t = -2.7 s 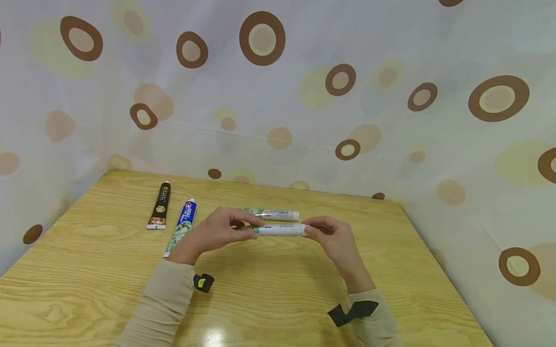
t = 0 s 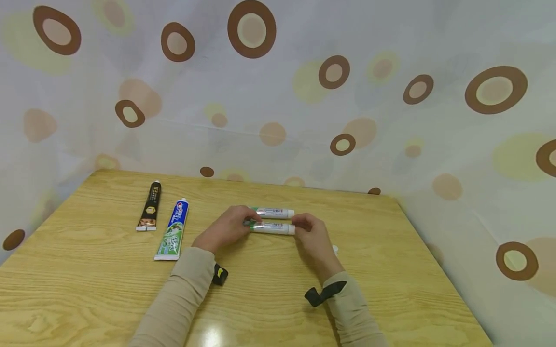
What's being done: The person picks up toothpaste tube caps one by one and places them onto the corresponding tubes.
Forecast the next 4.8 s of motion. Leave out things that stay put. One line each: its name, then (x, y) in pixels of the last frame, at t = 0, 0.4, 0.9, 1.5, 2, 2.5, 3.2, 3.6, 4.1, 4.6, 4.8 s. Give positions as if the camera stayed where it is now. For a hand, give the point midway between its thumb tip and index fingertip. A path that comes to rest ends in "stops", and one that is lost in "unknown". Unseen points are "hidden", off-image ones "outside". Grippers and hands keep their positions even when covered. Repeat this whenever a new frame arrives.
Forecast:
blue and green toothpaste tube: (174, 229) (174, 229) (174, 229) (174, 229) (174, 229) (175, 234) (175, 231) (178, 222) (181, 215) (193, 209) (199, 208)
small white toothpaste cap: (335, 249) (335, 249) (335, 249) (335, 249) (335, 249) (335, 249) (336, 249) (336, 248) (339, 245) (344, 232) (345, 228)
left hand: (263, 224) (259, 220) (241, 207) (214, 207) (197, 212) (194, 219) (195, 216) (199, 210) (200, 203) (210, 201) (216, 200)
right hand: (299, 222) (306, 215) (334, 211) (342, 222) (343, 240) (338, 245) (338, 246) (339, 244) (341, 241) (347, 228) (347, 224)

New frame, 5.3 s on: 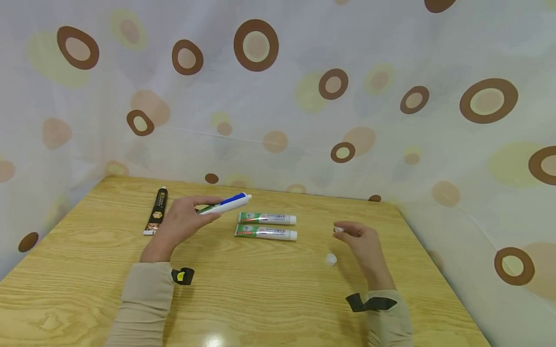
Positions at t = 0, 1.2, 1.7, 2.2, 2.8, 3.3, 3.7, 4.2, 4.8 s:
blue and green toothpaste tube: (223, 206) (247, 218) (256, 224) stops
small white toothpaste cap: (339, 229) (310, 225) (298, 226) (296, 227) stops
left hand: (231, 207) (254, 218) (261, 225) stops
right hand: (339, 225) (315, 221) (304, 222) stops

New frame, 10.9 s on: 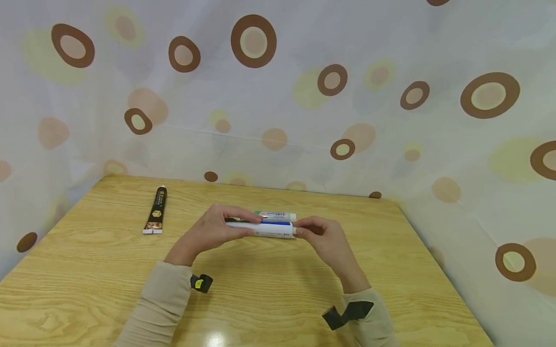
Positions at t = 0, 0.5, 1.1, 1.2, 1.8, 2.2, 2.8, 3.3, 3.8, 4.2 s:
blue and green toothpaste tube: (259, 227) (260, 226) (260, 228) (261, 228) (261, 230) (263, 233) (265, 233) (265, 241) (267, 249) (264, 251)
small white toothpaste cap: (295, 230) (296, 229) (295, 230) (295, 231) (295, 232) (297, 233) (302, 234) (298, 239) (301, 244) (298, 251)
left hand: (265, 225) (266, 225) (266, 226) (266, 226) (266, 229) (266, 233) (260, 229) (259, 239) (260, 241) (258, 244)
right hand: (301, 226) (301, 224) (301, 226) (302, 226) (301, 227) (303, 229) (307, 228) (303, 235) (308, 238) (304, 244)

